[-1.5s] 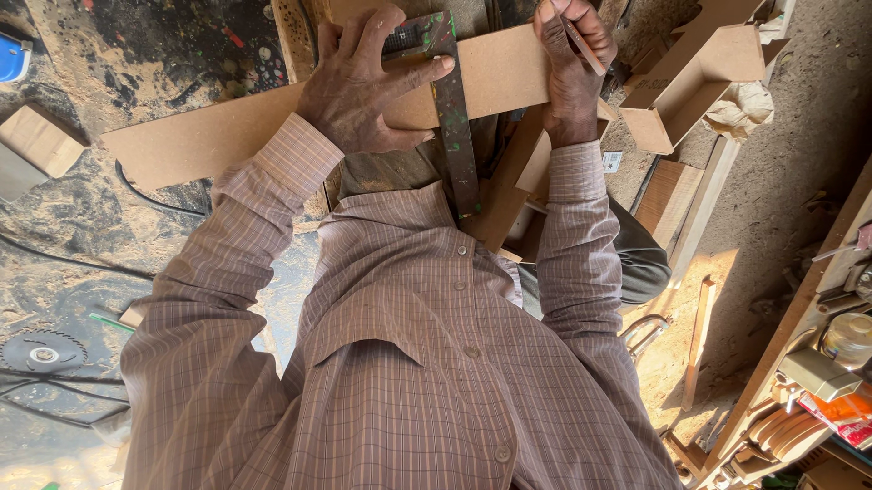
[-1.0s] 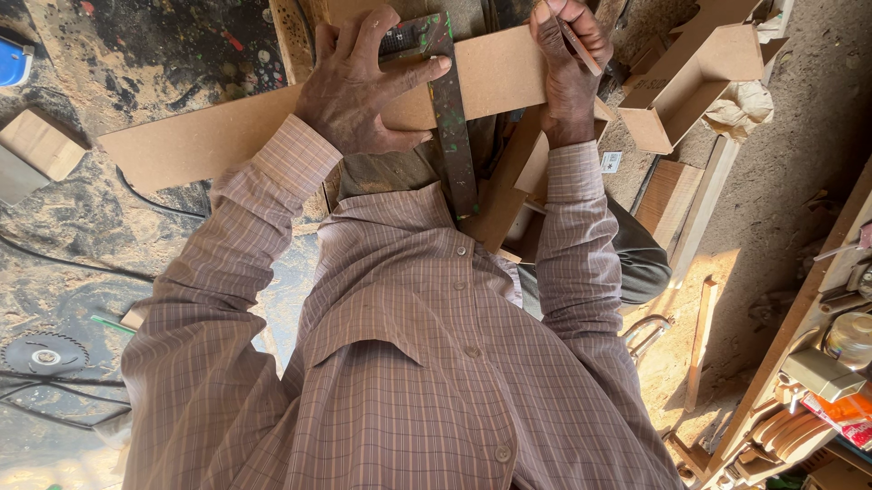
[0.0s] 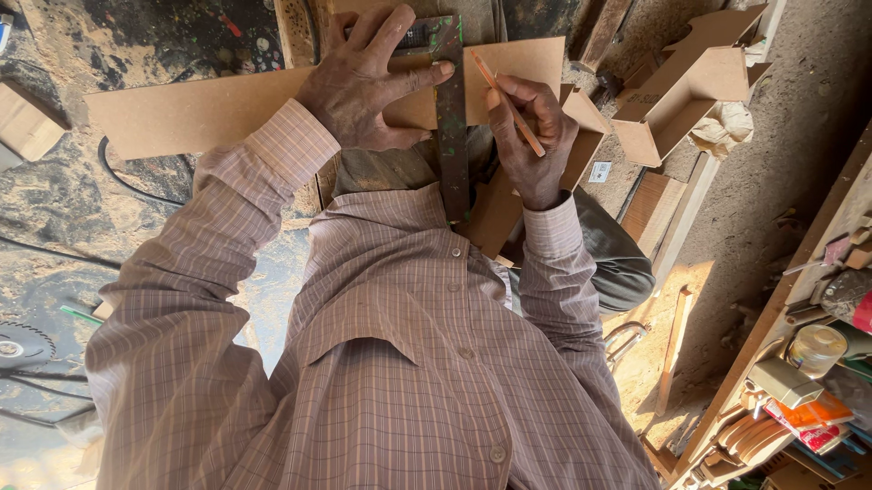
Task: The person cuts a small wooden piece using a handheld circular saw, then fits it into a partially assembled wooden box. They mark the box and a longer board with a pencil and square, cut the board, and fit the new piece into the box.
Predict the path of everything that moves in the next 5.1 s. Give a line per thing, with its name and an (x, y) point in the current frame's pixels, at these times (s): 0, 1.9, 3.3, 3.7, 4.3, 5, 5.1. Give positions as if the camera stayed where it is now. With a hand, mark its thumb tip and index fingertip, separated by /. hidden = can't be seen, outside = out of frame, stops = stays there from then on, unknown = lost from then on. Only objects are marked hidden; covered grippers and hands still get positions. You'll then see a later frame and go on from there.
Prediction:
long MDF board strip: (327, 98) (339, 102) outside outside outside outside outside
dark metal try square: (450, 95) (395, 54) outside stops
orange pencil: (508, 103) (569, 138) (611, 106) (564, 91) (619, 114) hidden hidden
partly assembled wooden box with divider: (534, 180) (534, 180) (534, 180) (534, 180) (538, 186) (629, 90) (621, 63)
left hand: (418, 140)/(443, 69) (324, 4)/outside outside outside outside outside outside
right hand: (494, 97)/(502, 81) (542, 110)/(550, 94) (621, 93)/(590, 71) (569, 71)/(534, 59) (564, 124)/(599, 113) (606, 67)/(618, 69) (592, 43)/(613, 45)

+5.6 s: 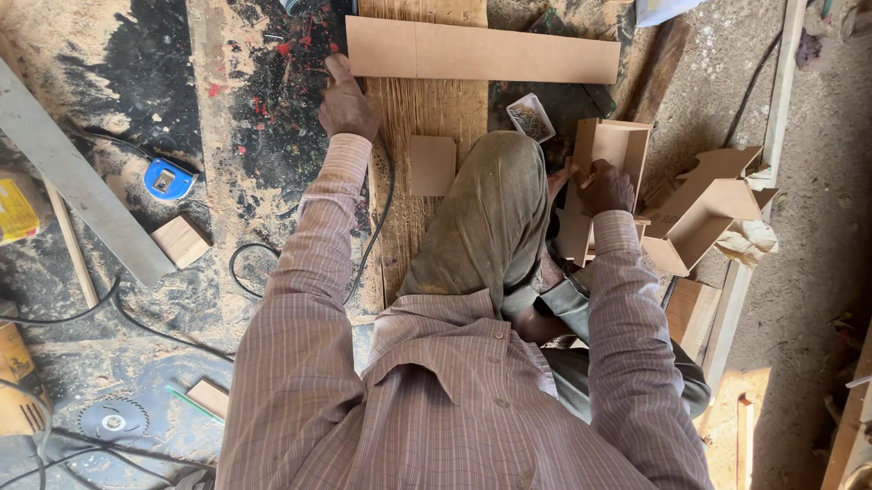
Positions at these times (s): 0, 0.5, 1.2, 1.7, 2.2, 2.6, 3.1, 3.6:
long MDF board strip: (482, 53) (488, 54) (488, 54) (488, 54) (488, 54) (488, 54) (488, 55) (437, 17)
blue handheld circular saw: (302, 5) (302, 5) outside outside (321, 145) (377, 176) (393, 190) (403, 170)
left hand: (372, 83)/(342, 69) (334, 96)/(336, 93) unknown
right hand: (572, 165)/(592, 170) (606, 188)/(601, 169) (570, 168)/(573, 156) (578, 186)/(581, 170) (414, 124)/(387, 130) (418, 161)/(417, 163) (443, 209)/(437, 201) (472, 198)/(470, 196)

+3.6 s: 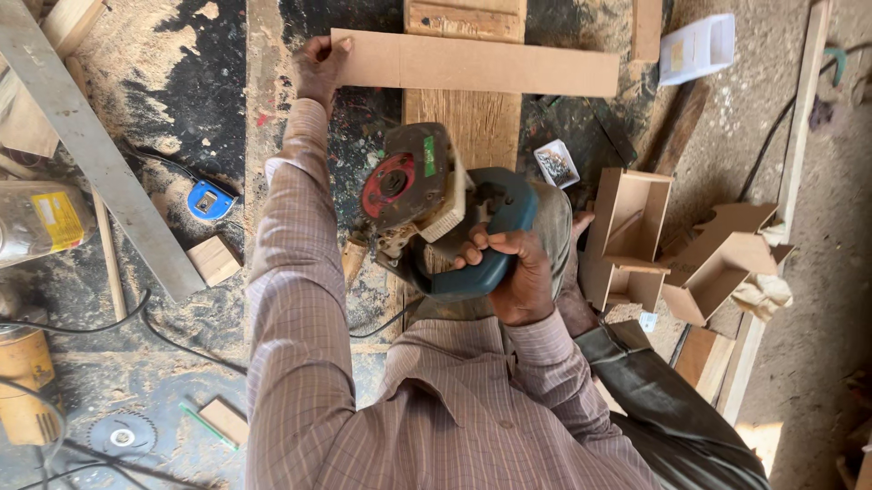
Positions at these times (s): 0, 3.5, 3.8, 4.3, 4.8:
long MDF board strip: (474, 65) (556, 88) stops
blue handheld circular saw: (447, 211) (449, 121) (450, 118) (449, 109) (464, 104)
left hand: (354, 31)/(350, 33) (344, 90)/(338, 85) (458, 218)/(449, 194) (444, 257)/(453, 253) (363, 141)/(345, 117)
right hand: (501, 238)/(498, 235) (471, 81)/(477, 89) (463, 78)/(471, 86) (461, 74)/(464, 87) (482, 74)/(492, 81)

